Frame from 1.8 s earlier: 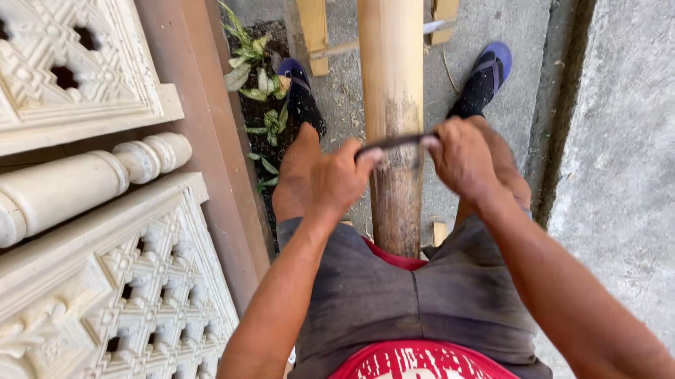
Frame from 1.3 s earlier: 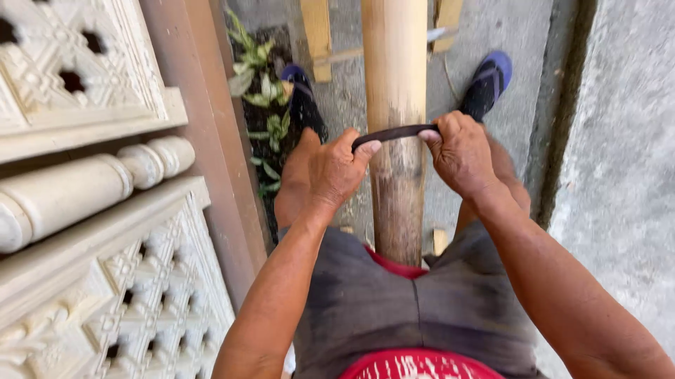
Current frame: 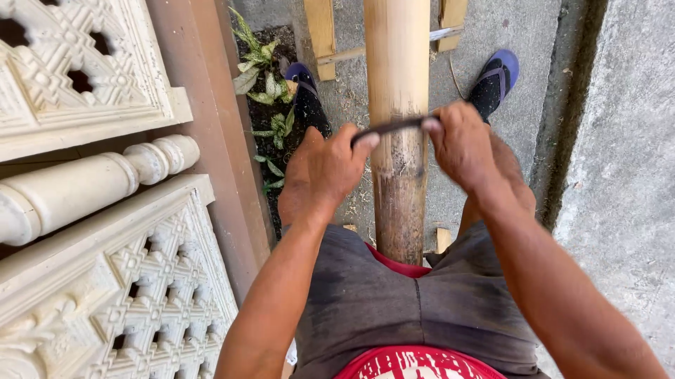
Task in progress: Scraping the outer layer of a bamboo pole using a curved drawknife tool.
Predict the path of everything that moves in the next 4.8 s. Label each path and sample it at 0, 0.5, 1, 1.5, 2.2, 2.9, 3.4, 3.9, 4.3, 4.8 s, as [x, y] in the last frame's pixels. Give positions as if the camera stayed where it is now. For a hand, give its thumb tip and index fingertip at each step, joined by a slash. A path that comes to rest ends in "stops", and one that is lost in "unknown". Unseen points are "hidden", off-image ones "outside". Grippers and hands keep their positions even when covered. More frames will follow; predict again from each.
curved dark drawknife blade: [394, 125] [389, 119] [386, 147] [388, 148] [388, 130] [377, 123] [378, 97] [378, 105] [371, 124] [369, 96]
left hand: [372, 136]/[359, 146] [363, 138]/[350, 149] [362, 159]/[350, 167] [365, 162]/[350, 169] [365, 157]/[352, 164] [357, 145]/[340, 155] [353, 114]/[341, 124] [352, 121]/[337, 128] [349, 142]/[339, 147] [347, 116]/[334, 123]
right hand: [423, 121]/[438, 119] [422, 112]/[435, 110] [419, 134]/[433, 134] [420, 138]/[438, 136] [423, 131]/[441, 135] [419, 124]/[437, 131] [418, 88]/[438, 100] [417, 93]/[436, 101] [416, 119]/[433, 129] [406, 80]/[430, 90]

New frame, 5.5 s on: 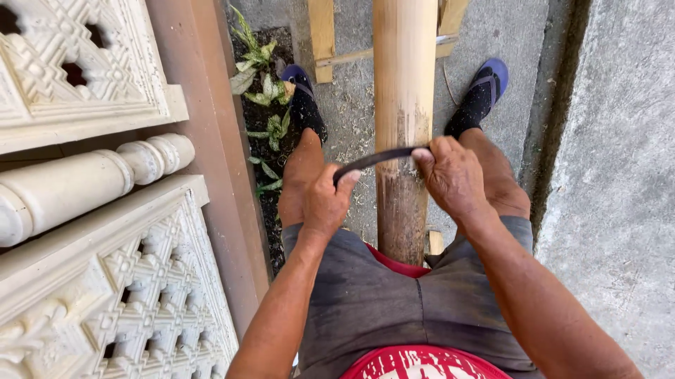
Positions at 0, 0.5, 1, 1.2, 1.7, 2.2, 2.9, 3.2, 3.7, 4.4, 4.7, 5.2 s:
curved dark drawknife blade: [380, 157] [375, 115] [377, 124] [375, 139] [373, 111] [379, 142] [382, 117] [379, 151] [375, 119] [376, 136] [378, 146] [377, 166]
left hand: [356, 170]/[346, 177] [354, 143]/[343, 150] [354, 142]/[340, 149] [354, 153]/[343, 159] [355, 136]/[343, 146] [358, 151]/[344, 155] [359, 133]/[345, 139] [359, 168]/[349, 173] [355, 143]/[343, 148] [355, 154]/[342, 158] [357, 166]/[347, 170] [359, 181]/[346, 181]
right hand: [414, 148]/[433, 154] [420, 103]/[436, 115] [420, 112]/[437, 127] [416, 124]/[434, 136] [421, 103]/[436, 119] [428, 129]/[438, 142] [429, 105]/[444, 117] [425, 146]/[439, 158] [421, 116]/[438, 130] [422, 131]/[439, 143] [425, 145]/[439, 155] [422, 159]/[437, 171]

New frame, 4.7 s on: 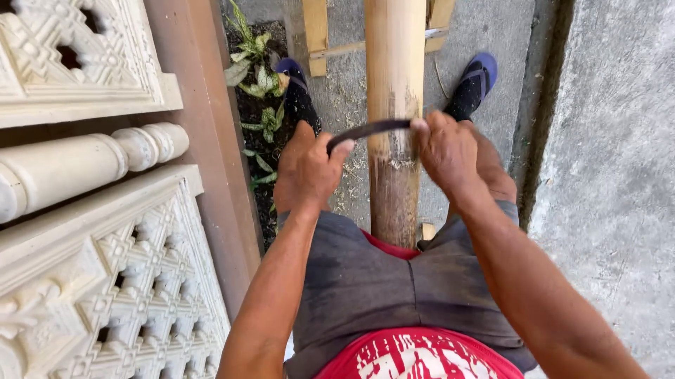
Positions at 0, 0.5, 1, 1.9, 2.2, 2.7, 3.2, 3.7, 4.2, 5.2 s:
curved dark drawknife blade: [371, 128] [370, 149] [367, 95] [372, 153] [374, 129] [378, 145] [384, 127] [392, 126] [394, 166] [385, 125]
left hand: [351, 147]/[341, 153] [353, 163]/[341, 165] [349, 119]/[336, 129] [352, 163]/[341, 169] [353, 146]/[341, 152] [358, 156]/[346, 159] [364, 149]/[352, 156] [372, 144]/[358, 149] [375, 158]/[359, 163] [367, 154]/[352, 154]
right hand: [416, 126]/[430, 137] [414, 140]/[428, 152] [415, 89]/[428, 104] [415, 140]/[428, 147] [416, 110]/[429, 122] [419, 135]/[428, 144] [429, 125]/[436, 136] [432, 143]/[438, 149] [441, 148]/[448, 156] [437, 142]/[446, 147]

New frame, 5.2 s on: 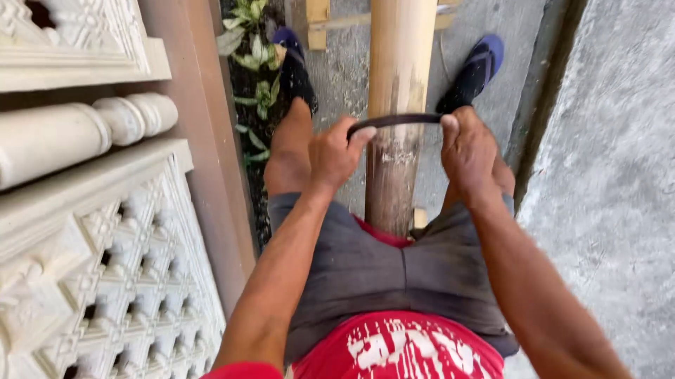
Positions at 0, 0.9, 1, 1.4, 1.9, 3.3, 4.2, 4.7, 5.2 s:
curved dark drawknife blade: [393, 119] [401, 151] [402, 141] [401, 150] [398, 134] [375, 140] [268, 213] [286, 139] [395, 77]
left hand: [373, 149]/[357, 148] [379, 151]/[363, 151] [379, 149]/[361, 151] [376, 160]/[360, 157] [375, 151]/[360, 152] [353, 177]/[349, 181] [270, 246]/[284, 253] [285, 176]/[293, 181] [373, 94]/[362, 109]
right hand: [446, 140]/[454, 145] [457, 111]/[462, 126] [454, 123]/[460, 134] [448, 139]/[452, 149] [447, 137]/[455, 152] [445, 155]/[460, 137] [373, 103]/[385, 62] [426, 92]/[438, 62] [440, 69]/[454, 55]

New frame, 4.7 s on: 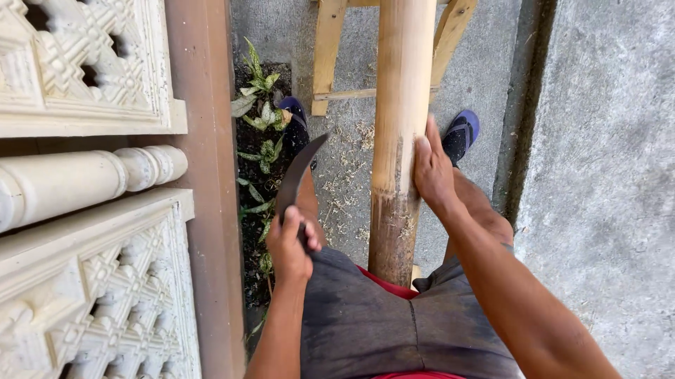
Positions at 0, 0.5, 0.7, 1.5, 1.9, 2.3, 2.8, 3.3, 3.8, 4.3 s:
curved dark drawknife blade: [295, 174] [396, 123] [395, 123] [390, 154] [386, 189] [380, 130] [380, 165] [385, 133] [382, 127] [378, 167]
left hand: [293, 208]/[299, 214] [376, 136]/[365, 149] [382, 134]/[369, 143] [376, 165]/[364, 173] [370, 197]/[358, 201] [363, 146]/[353, 157] [361, 178]/[350, 187] [365, 147]/[353, 157] [364, 146]/[351, 157] [361, 178]/[349, 188]
right hand: [423, 136]/[432, 112] [437, 116]/[446, 106] [432, 123]/[440, 123] [425, 151]/[438, 157] [423, 190]/[430, 188] [426, 119]/[433, 124] [426, 161]/[434, 170] [430, 123]/[437, 134] [427, 122]/[435, 127] [422, 158]/[427, 161]

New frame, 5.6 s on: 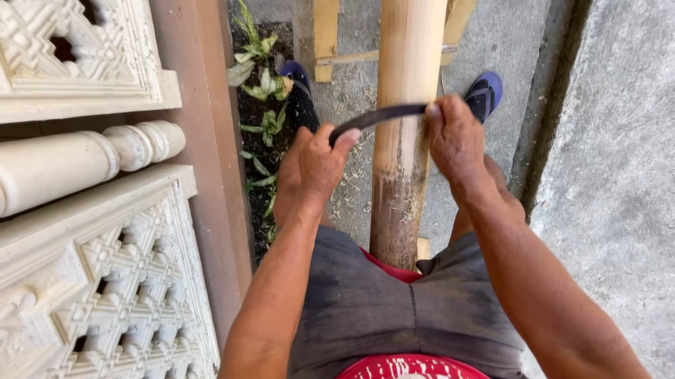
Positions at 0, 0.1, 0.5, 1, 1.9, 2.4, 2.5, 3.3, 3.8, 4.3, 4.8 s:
curved dark drawknife blade: [378, 116] [376, 134] [368, 167] [373, 114] [368, 105] [371, 101] [373, 109] [377, 125] [381, 111] [380, 131] [384, 102]
left hand: [356, 134]/[346, 143] [355, 152]/[342, 158] [350, 178]/[340, 178] [350, 130]/[342, 143] [348, 121]/[341, 132] [354, 119]/[342, 128] [353, 128]/[343, 139] [358, 125]/[347, 137] [360, 126]/[348, 135] [355, 143]/[343, 152] [362, 122]/[348, 136]
right hand: [433, 105]/[436, 112] [428, 124]/[432, 130] [413, 161]/[419, 162] [421, 95]/[428, 100] [415, 95]/[422, 101] [422, 92]/[429, 103] [418, 100]/[427, 107] [432, 99]/[438, 105] [429, 102]/[434, 109] [433, 123]/[437, 129] [440, 93]/[441, 106]

